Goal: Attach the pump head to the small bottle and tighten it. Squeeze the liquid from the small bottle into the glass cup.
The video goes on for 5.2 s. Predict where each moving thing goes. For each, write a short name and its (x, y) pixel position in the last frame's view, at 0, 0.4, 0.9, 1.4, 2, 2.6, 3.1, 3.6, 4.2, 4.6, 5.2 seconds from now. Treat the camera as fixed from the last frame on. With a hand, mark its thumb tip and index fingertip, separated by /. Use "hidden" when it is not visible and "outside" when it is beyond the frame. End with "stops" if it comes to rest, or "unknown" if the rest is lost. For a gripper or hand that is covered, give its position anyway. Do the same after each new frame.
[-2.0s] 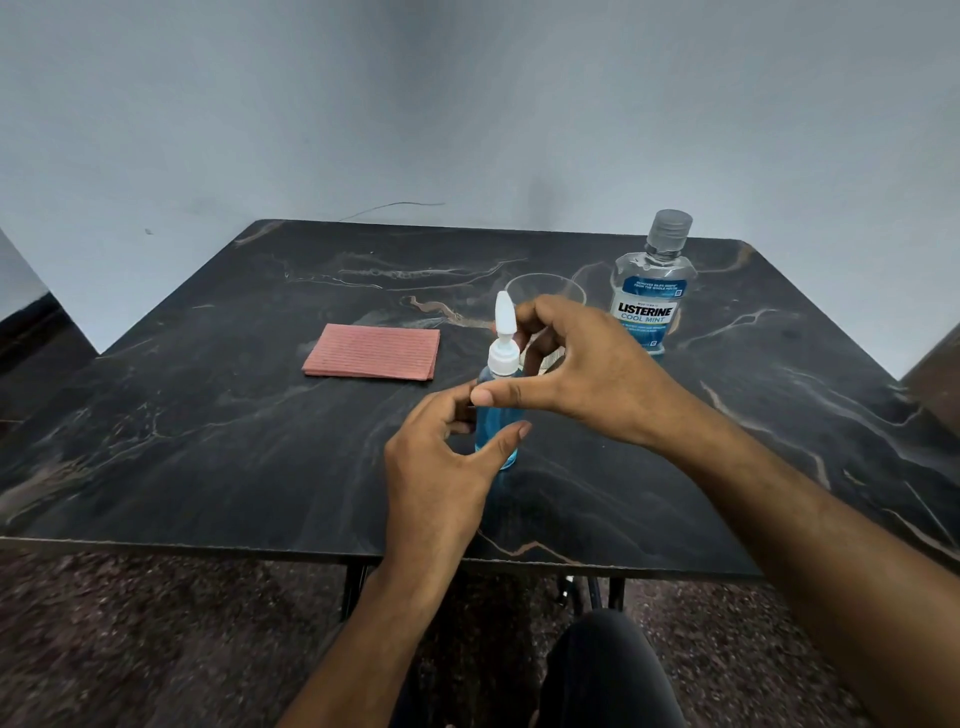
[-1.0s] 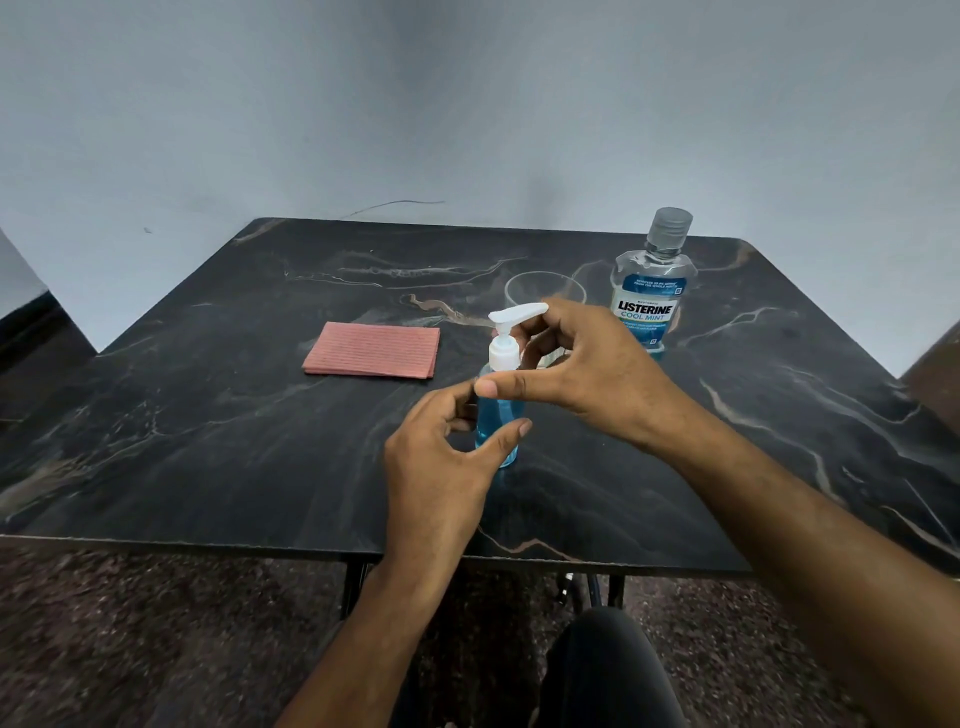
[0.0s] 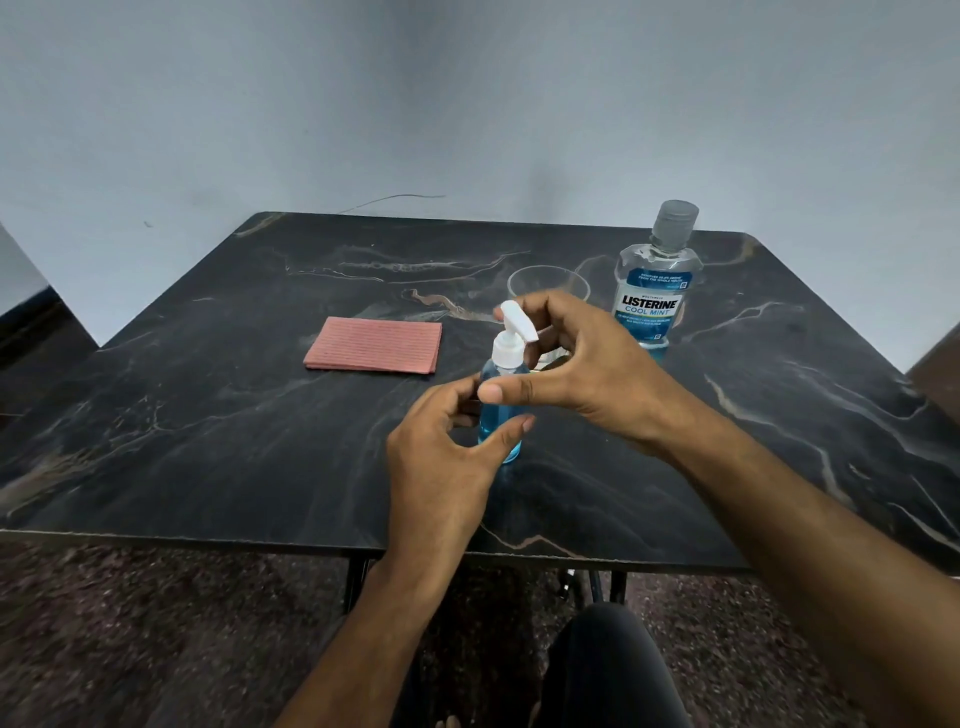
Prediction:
white pump head: (510, 335) (506, 333) (508, 333) (507, 330) (507, 329) (507, 329) (506, 325) (510, 319) (599, 267) (613, 274) (603, 285)
small clear bottle of blue liquid: (501, 413) (503, 411) (504, 410) (502, 412) (503, 411) (501, 411) (499, 408) (509, 394) (597, 367) (623, 367) (627, 379)
clear glass cup: (549, 284) (549, 284) (549, 284) (549, 284) (549, 284) (549, 284) (549, 284) (549, 284) (549, 284) (557, 296) (539, 317)
left hand: (528, 419)/(491, 377) (532, 418)/(492, 374) (531, 419)/(494, 375) (531, 417)/(492, 373) (528, 416)/(492, 377) (533, 414)/(491, 390) (536, 413)/(489, 383) (502, 413)/(499, 399) (517, 352)/(495, 313) (578, 344)/(515, 287) (559, 374)/(509, 316)
right hand: (488, 385)/(499, 329) (496, 368)/(504, 341) (509, 358)/(498, 340) (489, 368)/(503, 344) (486, 359)/(503, 341) (485, 360)/(490, 337) (490, 361)/(485, 346) (486, 405)/(521, 344) (583, 348)/(614, 235) (609, 335)/(628, 227) (595, 343)/(605, 234)

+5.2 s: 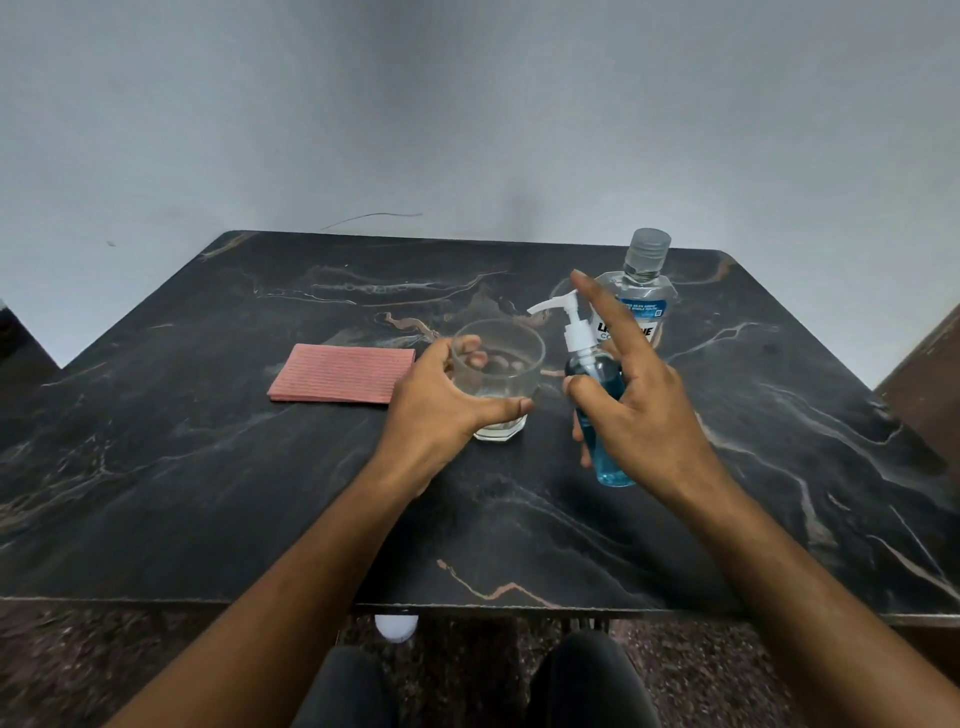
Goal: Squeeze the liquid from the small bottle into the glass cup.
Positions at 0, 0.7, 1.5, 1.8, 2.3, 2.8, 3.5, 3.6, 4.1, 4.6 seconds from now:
white pump head: (574, 320) (531, 357) (533, 370) (530, 366) (530, 372) (526, 371) (529, 367) stops
small clear bottle of blue liquid: (602, 417) (576, 441) (578, 433) (576, 433) (575, 433) (573, 430) (574, 425) stops
clear glass cup: (497, 377) (452, 441) (459, 443) (459, 445) (456, 444) stops
left hand: (534, 407)/(482, 345) (506, 461)/(460, 370) (516, 458)/(461, 374) stops
right hand: (568, 378)/(576, 269) (529, 411)/(518, 305) (524, 421)/(510, 342) (526, 425)/(510, 331) (521, 421)/(508, 342) (524, 429)/(504, 340) (522, 424)/(510, 332) (525, 423)/(505, 325) (524, 425)/(506, 333) (527, 424)/(511, 337)

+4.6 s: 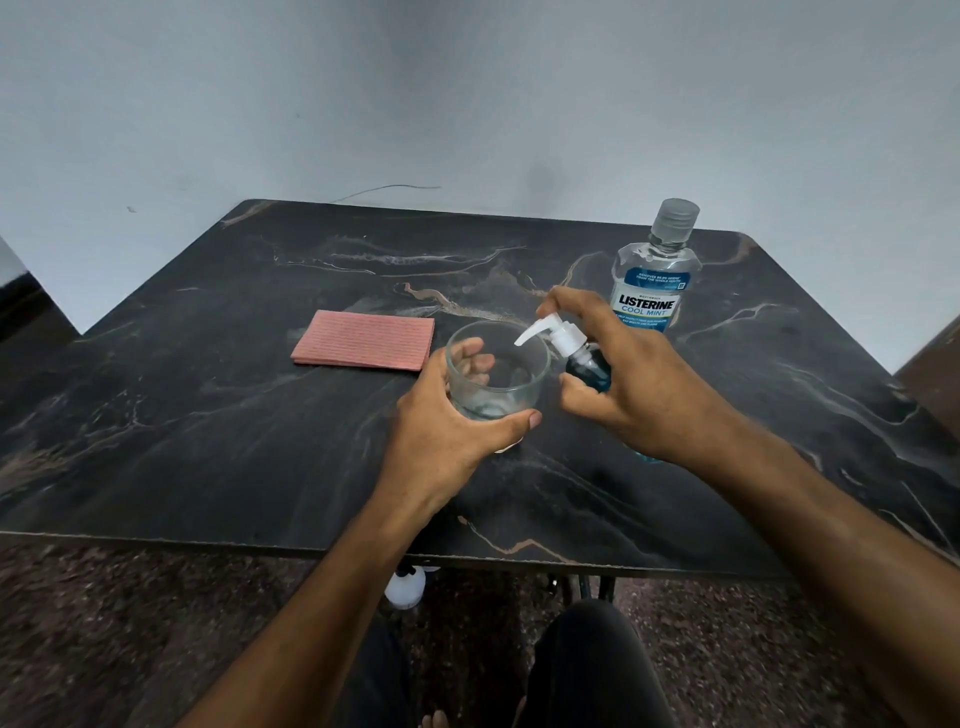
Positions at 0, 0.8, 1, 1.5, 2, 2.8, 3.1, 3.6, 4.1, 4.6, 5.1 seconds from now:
white pump head: (559, 330) (558, 323) (562, 326) (562, 329) (559, 323) (570, 324) (572, 317) (568, 318) (580, 313) (589, 296) (590, 282)
clear glass cup: (498, 384) (498, 383) (498, 382) (498, 382) (498, 382) (497, 384) (497, 385) (496, 382) (491, 364) (496, 323) (498, 313)
left hand: (539, 422)/(484, 344) (542, 420)/(485, 343) (542, 422)/(485, 343) (539, 422)/(485, 343) (543, 420)/(483, 341) (542, 421)/(486, 341) (538, 420)/(483, 342) (536, 416)/(482, 339) (530, 390)/(475, 327) (539, 339)/(480, 291) (540, 332)/(484, 283)
right hand: (552, 385)/(538, 300) (560, 380)/(536, 288) (556, 377)/(543, 297) (554, 381)/(542, 300) (552, 380)/(539, 280) (565, 378)/(551, 295) (570, 375)/(555, 271) (555, 374)/(566, 270) (562, 367)/(579, 272) (564, 343)/(586, 264) (559, 333)/(577, 264)

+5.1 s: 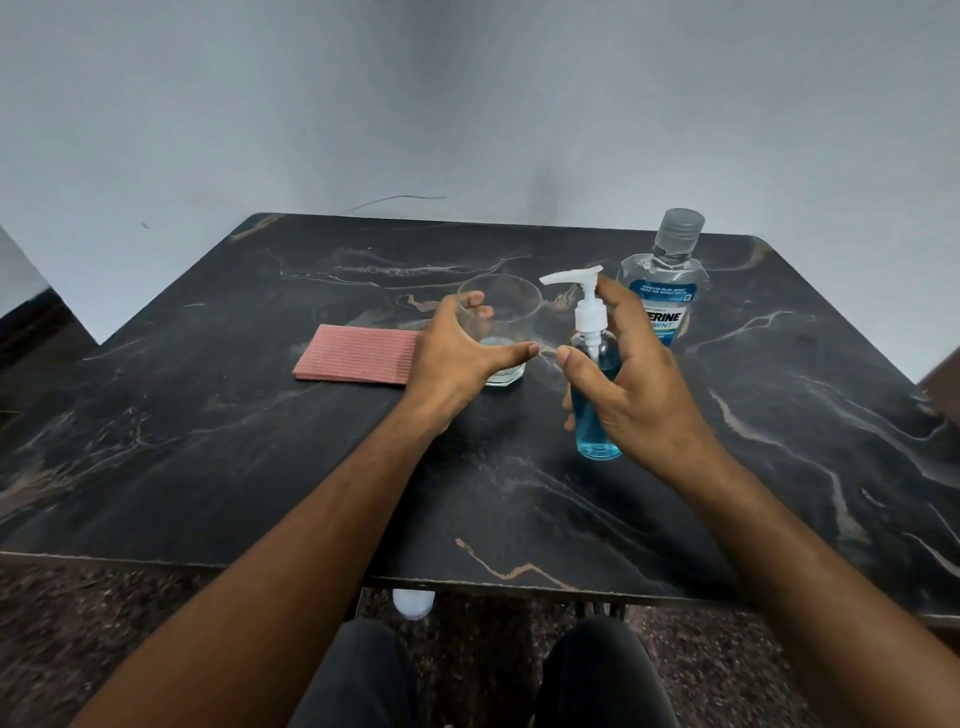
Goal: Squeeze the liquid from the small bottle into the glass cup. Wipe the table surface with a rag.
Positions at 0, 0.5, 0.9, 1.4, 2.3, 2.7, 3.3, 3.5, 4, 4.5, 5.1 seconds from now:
white pump head: (590, 297) (586, 300) (608, 291) (633, 286) (583, 261) (567, 261) (560, 260) stops
small clear bottle of blue liquid: (595, 395) (589, 396) (592, 384) (603, 364) (563, 333) (553, 331) stops
clear glass cup: (498, 327) (498, 328) (498, 327) (498, 327) (482, 326) (473, 325) stops
folded pink rag: (358, 354) (358, 354) (358, 354) (358, 354) (358, 354) (358, 354) (358, 354) (358, 354) (358, 354) (322, 353) (293, 349)
left hand: (542, 346)/(485, 297) (543, 353)/(465, 289) (520, 359)/(442, 284) (516, 377)/(501, 350) (522, 337)/(455, 283) (513, 333)/(447, 281) (515, 334)/(448, 281) (515, 351)/(440, 284) (371, 382)/(370, 357) (303, 382)/(301, 359) (277, 373)/(278, 343)
right hand: (559, 350)/(577, 278) (554, 361)/(563, 295) (568, 356)/(581, 284) (587, 353)/(610, 300) (555, 317)/(567, 280) (543, 314)/(557, 272) (536, 318)/(553, 281) (529, 336)/(574, 269) (455, 362)/(440, 346) (354, 378)/(356, 359) (335, 340)/(337, 334)

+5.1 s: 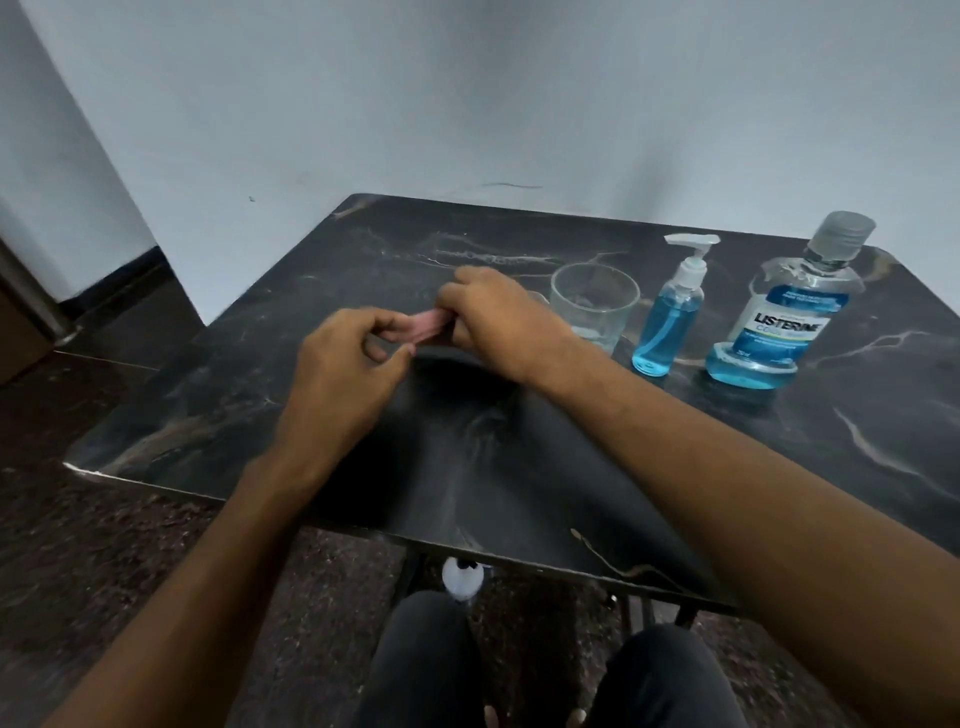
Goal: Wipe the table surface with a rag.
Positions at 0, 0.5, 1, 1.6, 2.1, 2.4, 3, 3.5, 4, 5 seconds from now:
folded pink rag: (427, 326) (564, 464) (767, 481) (768, 483) (653, 465) (839, 468) (775, 521) (611, 467) (693, 416) (475, 342)
left hand: (401, 348)/(403, 319) (491, 449)/(516, 424) (531, 443)/(552, 413) (563, 442)/(577, 407) (542, 418)/(557, 397) (548, 426)/(555, 398) (535, 412)/(541, 377) (529, 407)/(533, 365) (476, 392)/(481, 362) (433, 369)/(428, 328)
right hand: (454, 320)/(454, 315) (562, 484)/(528, 474) (685, 494)/(668, 467) (714, 487)/(672, 459) (608, 478)/(574, 446) (797, 473)/(747, 443) (766, 521)/(711, 486) (575, 489)/(533, 458) (725, 432)/(663, 377) (474, 369)/(468, 368)

